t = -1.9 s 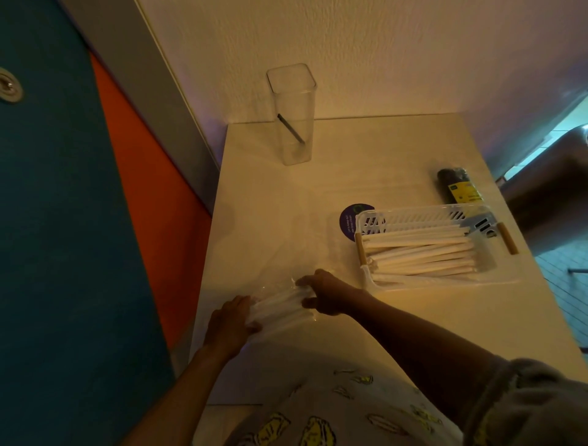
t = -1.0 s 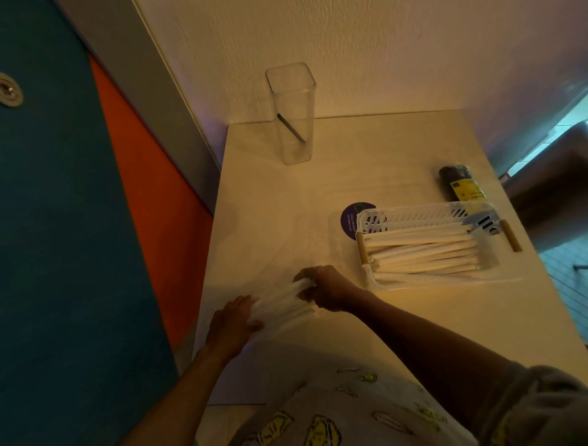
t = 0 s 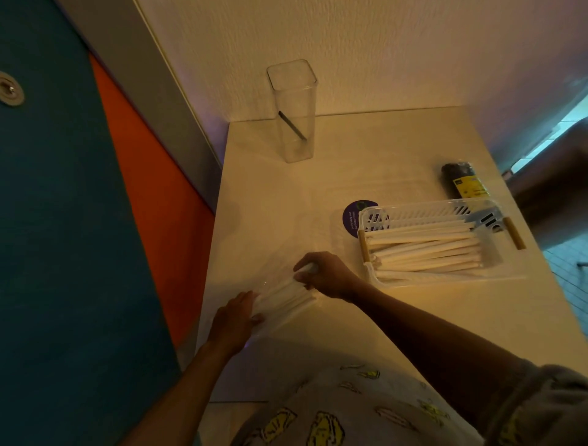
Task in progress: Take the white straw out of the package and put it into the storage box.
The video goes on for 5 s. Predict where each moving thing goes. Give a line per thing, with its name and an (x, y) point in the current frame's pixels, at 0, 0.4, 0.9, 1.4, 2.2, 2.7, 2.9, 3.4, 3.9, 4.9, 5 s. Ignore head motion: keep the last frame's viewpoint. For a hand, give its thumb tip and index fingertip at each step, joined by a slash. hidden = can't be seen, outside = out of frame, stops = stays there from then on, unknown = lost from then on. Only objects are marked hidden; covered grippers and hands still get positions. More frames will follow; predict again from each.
clear plastic straw bag: (273, 302) (273, 299) (275, 296) (280, 297) (290, 288) (289, 287) (289, 287) (289, 288) (292, 290) stops
bunch of white wrapped straws: (278, 290) (284, 275) (290, 265) (318, 220) (385, 160) (433, 222) (436, 227) (436, 231) (432, 228) hidden hidden
left hand: (262, 312)/(257, 291) (260, 307)/(255, 288) (266, 305)/(256, 283) (263, 311)/(261, 296) (267, 311)/(263, 297) (267, 312)/(264, 301) (268, 313)/(264, 300) (269, 313)/(265, 301) (275, 313)/(265, 300) (286, 326)/(271, 297) (284, 325)/(272, 297)
right hand: (296, 275)/(297, 270) (302, 254)/(305, 251) (296, 242)/(294, 245) (327, 188)/(323, 191) (362, 137)/(363, 127) (394, 230)/(382, 219) (396, 236)/(384, 225) (392, 246)/(384, 237) (379, 242)/(368, 225) (339, 257)/(327, 252) (338, 259)/(326, 253)

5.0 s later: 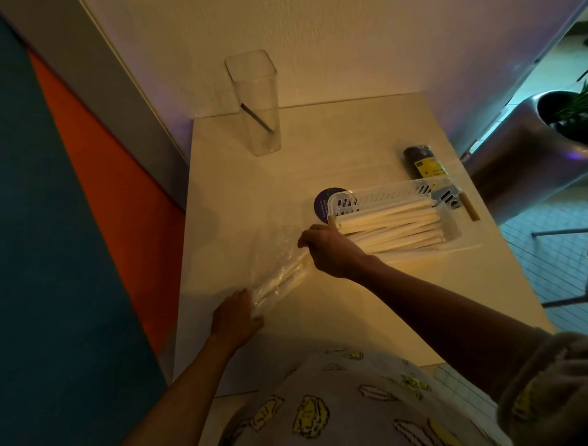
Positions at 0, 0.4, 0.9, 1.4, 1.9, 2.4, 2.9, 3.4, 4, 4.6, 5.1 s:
clear plastic straw bag: (272, 281) (255, 280) (258, 271) (266, 253) (265, 246) (269, 244) (269, 248) (266, 254) (267, 252) (276, 241) (277, 238)
bunch of white wrapped straws: hidden hidden hidden hidden hidden hidden (278, 240) (274, 250) (278, 246) (289, 225) (294, 210)
left hand: (264, 315)/(250, 290) (251, 317)/(238, 285) (259, 300)/(243, 283) (265, 289)/(249, 264) (267, 284)/(251, 265) (270, 284)/(255, 267) (270, 282)/(258, 264) (268, 280)/(256, 258) (271, 281)/(257, 259) (279, 270)/(262, 246) (278, 264)/(260, 240)
right hand: (310, 245)/(298, 241) (303, 236)/(296, 226) (289, 209)/(291, 196) (308, 188)/(299, 187) (314, 178)/(307, 168) (334, 191)/(322, 190) (294, 202)/(287, 194) (289, 242)/(277, 230) (298, 229)/(290, 219) (296, 204)/(294, 203) (307, 175)/(305, 173)

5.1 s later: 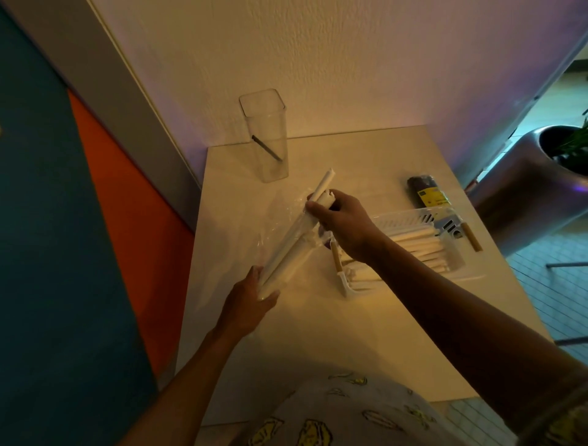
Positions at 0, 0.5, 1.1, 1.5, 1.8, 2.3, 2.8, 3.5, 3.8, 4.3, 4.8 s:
bunch of white wrapped straws: (296, 236) (293, 227) (299, 226) (326, 182) (364, 132) (397, 233) (404, 244) (408, 253) hidden hidden hidden
left hand: (280, 288)/(264, 263) (282, 285)/(270, 262) (284, 286)/(272, 267) (280, 284)/(271, 270) (274, 284)/(262, 270) (275, 282)/(262, 268) (275, 282)/(262, 267) (282, 287)/(269, 269) (288, 285)/(273, 266) (302, 290)/(284, 268) (295, 285)/(276, 262)
right hand: (309, 204)/(308, 201) (294, 209)/(291, 199) (303, 198)/(300, 201) (337, 151)/(328, 155) (364, 103)/(356, 108) (371, 240)/(364, 241) (374, 255)/(367, 250) (361, 225)/(361, 213) (322, 223)/(315, 197) (322, 228)/(318, 226) (321, 213)/(319, 222)

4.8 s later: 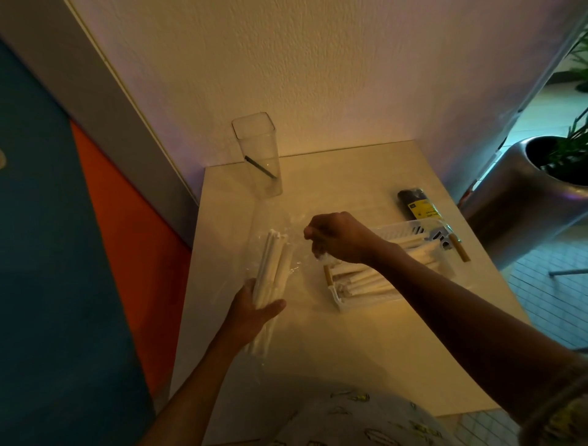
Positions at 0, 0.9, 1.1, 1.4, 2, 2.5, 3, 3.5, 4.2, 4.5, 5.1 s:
bunch of white wrapped straws: (277, 287) (284, 280) (291, 265) (298, 253) (307, 238) (329, 177) (368, 206) (387, 250) (390, 253) hidden hidden
bunch of white wrapped straws: (264, 283) (269, 280) (268, 279) (271, 279) (274, 279) (264, 285) (260, 286) (260, 286) (266, 288) (269, 286) (275, 285)
left hand: (285, 300)/(267, 278) (294, 299)/(277, 276) (294, 298)/(277, 275) (296, 297)/(280, 276) (297, 297)/(282, 275) (282, 299)/(271, 288) (276, 298)/(264, 288) (276, 299)/(263, 288) (280, 301)/(269, 291) (284, 299)/(273, 287) (296, 303)/(283, 283)
right hand: (307, 229)/(307, 237) (295, 232)/(295, 229) (303, 216)/(302, 214) (311, 206)/(311, 204) (311, 209)/(309, 211) (335, 146)/(331, 145) (352, 188)/(350, 182) (360, 259)/(348, 251) (350, 261)/(345, 250) (312, 202)/(307, 194) (281, 253)/(279, 245)

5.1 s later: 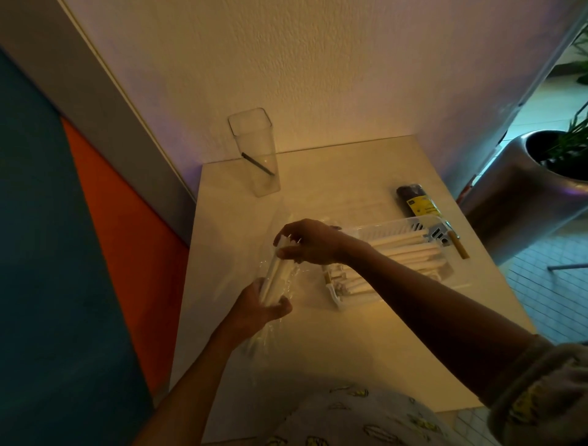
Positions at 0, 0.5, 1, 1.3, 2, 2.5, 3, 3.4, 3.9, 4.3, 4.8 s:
clear plastic straw bag: (276, 282) (277, 282) (276, 282) (277, 279) (278, 280) (260, 272) (256, 271) (256, 273) (263, 271) (284, 268) (287, 268)
bunch of white wrapped straws: (273, 284) (278, 275) (280, 271) (288, 253) (300, 221) (353, 160) (374, 254) (391, 277) (395, 277) (398, 275) hidden
left hand: (294, 302)/(280, 282) (288, 299)/(277, 282) (287, 298)/(276, 282) (287, 296)/(276, 280) (293, 283)/(282, 269) (273, 289)/(258, 281) (269, 284)/(253, 281) (269, 288)/(252, 283) (278, 286)/(258, 278) (275, 250)/(284, 265) (280, 265)/(283, 272)
right hand: (278, 252)/(277, 243) (294, 233)/(291, 229) (289, 231)/(291, 228) (296, 210)/(300, 206) (298, 184)/(295, 193) (331, 135)/(336, 135) (342, 259)/(336, 247) (366, 288)/(357, 279) (360, 284)/(355, 275) (296, 259)/(307, 240) (297, 263)/(293, 265)

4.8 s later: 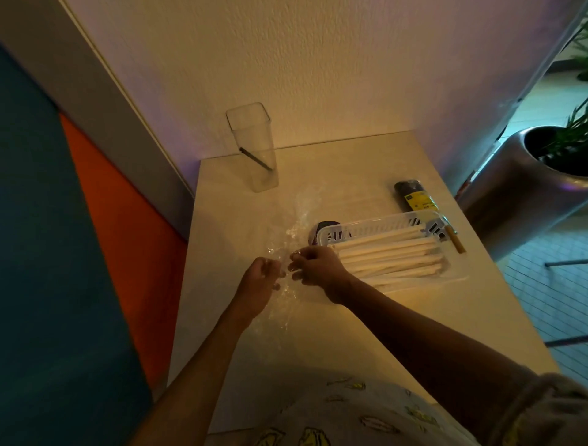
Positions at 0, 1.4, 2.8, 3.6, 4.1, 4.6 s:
clear plastic straw bag: (285, 262) (261, 278) (280, 275) stops
white plastic basket with wooden handles: (389, 256) (389, 256) (389, 256) (373, 264) (375, 263) (378, 262)
left hand: (278, 259)/(280, 266) (262, 275)/(252, 269) (243, 185)/(245, 183) (315, 262)/(304, 240) (314, 261)/(305, 237) (339, 274)/(333, 258)
right hand: (294, 257)/(291, 259) (269, 262)/(273, 261) (321, 278)/(321, 285) (389, 259)/(406, 242) (380, 257)/(394, 243) (389, 261)/(399, 241)

